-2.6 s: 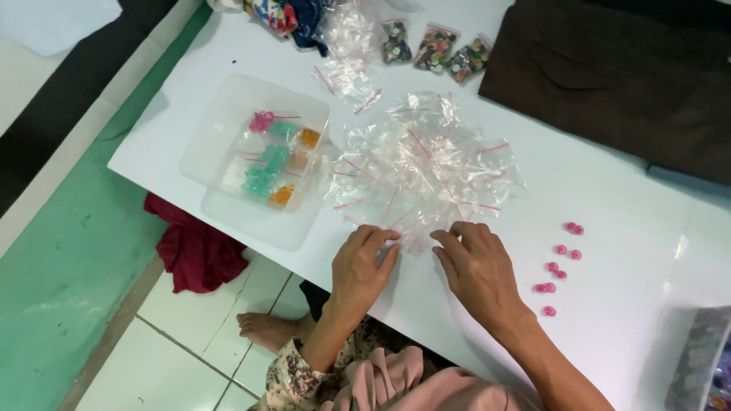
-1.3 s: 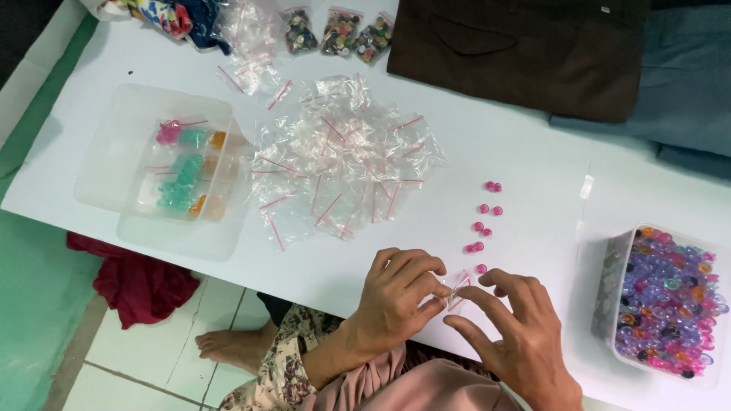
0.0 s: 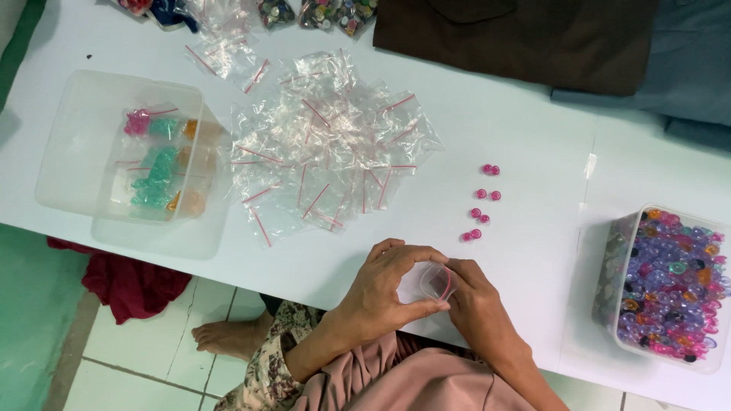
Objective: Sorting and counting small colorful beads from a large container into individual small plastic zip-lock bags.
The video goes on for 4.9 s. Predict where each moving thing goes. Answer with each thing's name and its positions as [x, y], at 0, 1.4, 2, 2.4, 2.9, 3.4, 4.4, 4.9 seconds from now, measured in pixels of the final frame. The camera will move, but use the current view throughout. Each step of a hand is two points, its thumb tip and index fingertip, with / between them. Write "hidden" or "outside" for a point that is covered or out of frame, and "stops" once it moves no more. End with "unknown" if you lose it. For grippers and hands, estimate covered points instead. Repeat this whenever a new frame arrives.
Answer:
small clear zip-lock bag: [432, 282] [422, 274] [429, 271] [428, 268] [419, 264] [426, 265] [418, 259] [432, 260]
pair of pink beads: [471, 235] hidden [445, 270] hidden hidden hidden hidden hidden
pair of pink beads: [480, 216] [480, 216] [480, 216] [480, 216] [458, 239] [438, 261] hidden hidden
pair of pink beads: [488, 195] [488, 195] [488, 195] [488, 195] [488, 195] [488, 195] [444, 207] [423, 250]
left hand: [446, 306]/[440, 261] [440, 298]/[432, 253] [449, 291]/[444, 251] [444, 289]/[442, 247] [437, 284]/[432, 242] [448, 286]/[444, 244] [436, 280]/[431, 238] [453, 284]/[449, 241]
right hand: [447, 289]/[437, 275] [445, 251]/[436, 236] [450, 278]/[451, 259] [503, 235]/[510, 219] [455, 216]/[456, 208] [449, 275]/[444, 256] [446, 209]/[445, 201] [459, 266]/[454, 245]

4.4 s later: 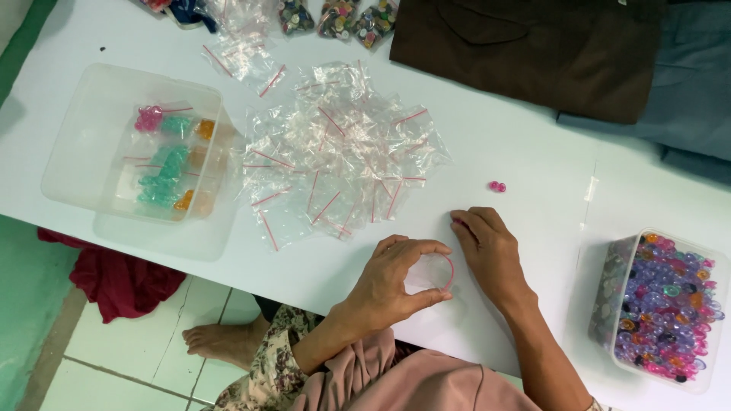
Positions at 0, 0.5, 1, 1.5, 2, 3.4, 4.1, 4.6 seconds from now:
small clear zip-lock bag: [432, 272] [446, 273] [443, 271] [446, 246] [491, 205] [513, 169] [519, 180] [516, 178]
pair of pink beads: [457, 221] [439, 264] hidden hidden hidden hidden hidden hidden
pair of pink beads: [497, 186] [497, 186] [502, 186] [480, 195] hidden hidden hidden hidden
left hand: [448, 293]/[446, 251] [465, 298]/[463, 256] [456, 293]/[455, 252] [463, 270]/[460, 224] [516, 231]/[502, 183] [494, 194]/[498, 167] [500, 198]/[498, 192] [505, 201]/[496, 193]
right hand: [457, 223]/[456, 215] [473, 281]/[470, 260] [507, 190]/[514, 180] [478, 200]/[478, 190] [534, 208]/[533, 192] [501, 197]/[502, 189] [525, 184]/[509, 200] [515, 188]/[502, 199]

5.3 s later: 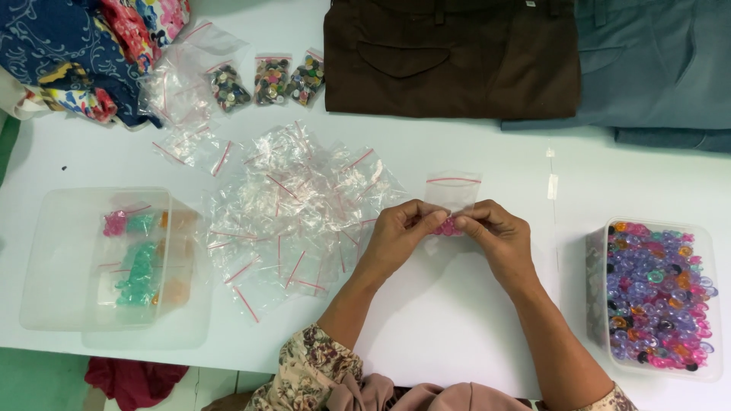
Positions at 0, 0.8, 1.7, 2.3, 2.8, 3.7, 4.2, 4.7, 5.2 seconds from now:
small clear zip-lock bag: [452, 201] [465, 204] [473, 210] [450, 214] [460, 214] [449, 218] [447, 216] [457, 204] [461, 213]
left hand: [449, 213]/[448, 219] [457, 222]/[456, 217] [457, 225]/[455, 221] [451, 217]/[445, 214] [453, 219]/[450, 219] [452, 213]/[442, 219] [446, 208]/[440, 213] [457, 226]/[453, 210] [455, 218]/[455, 216]
right hand: [455, 221]/[453, 223] [466, 215]/[466, 213] [457, 219]/[457, 220] [448, 228]/[449, 221] [438, 230]/[433, 224] [474, 209]/[468, 213] [434, 233]/[435, 228] [446, 225]/[443, 224] [456, 223]/[457, 213]

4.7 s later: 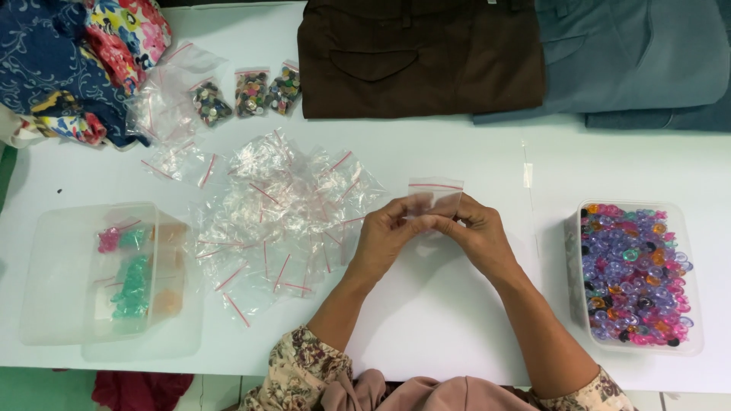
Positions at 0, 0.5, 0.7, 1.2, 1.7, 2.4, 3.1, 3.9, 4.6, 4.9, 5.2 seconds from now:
small clear zip-lock bag: [434, 200] [439, 209] [440, 208] [438, 214] [433, 231] [432, 233] [430, 234] [162, 346] [44, 327] [43, 327] [67, 315]
left hand: [436, 221]/[432, 206] [432, 214]/[434, 211] [436, 217]/[437, 213] [434, 221]/[430, 209] [429, 215]/[425, 206] [430, 223]/[427, 223] [422, 226]/[419, 224] [133, 327]/[136, 328] [55, 342]/[56, 349] [36, 327]/[31, 333] [62, 265]/[48, 272]
right hand: [425, 221]/[422, 220] [435, 218]/[436, 209] [453, 205]/[452, 204] [447, 211]/[447, 211] [438, 228]/[438, 225] [444, 219]/[442, 218] [430, 233]/[428, 225] [233, 306]/[227, 285] [84, 286]/[58, 262] [95, 292]/[81, 282] [102, 302]/[100, 299]

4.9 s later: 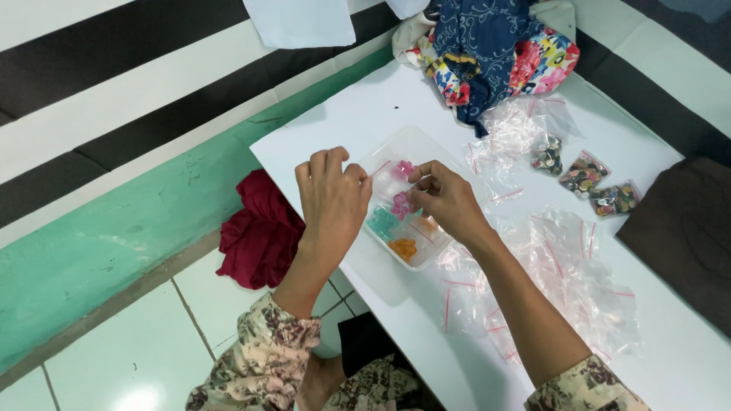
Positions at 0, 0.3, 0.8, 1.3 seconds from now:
left hand: [367, 180]/[360, 180] [393, 153]/[391, 151] [410, 152]/[407, 159] [505, 228]/[512, 211]
right hand: [412, 195]/[408, 179] [399, 201]/[393, 196] [400, 203]/[393, 199] [533, 286]/[522, 262]

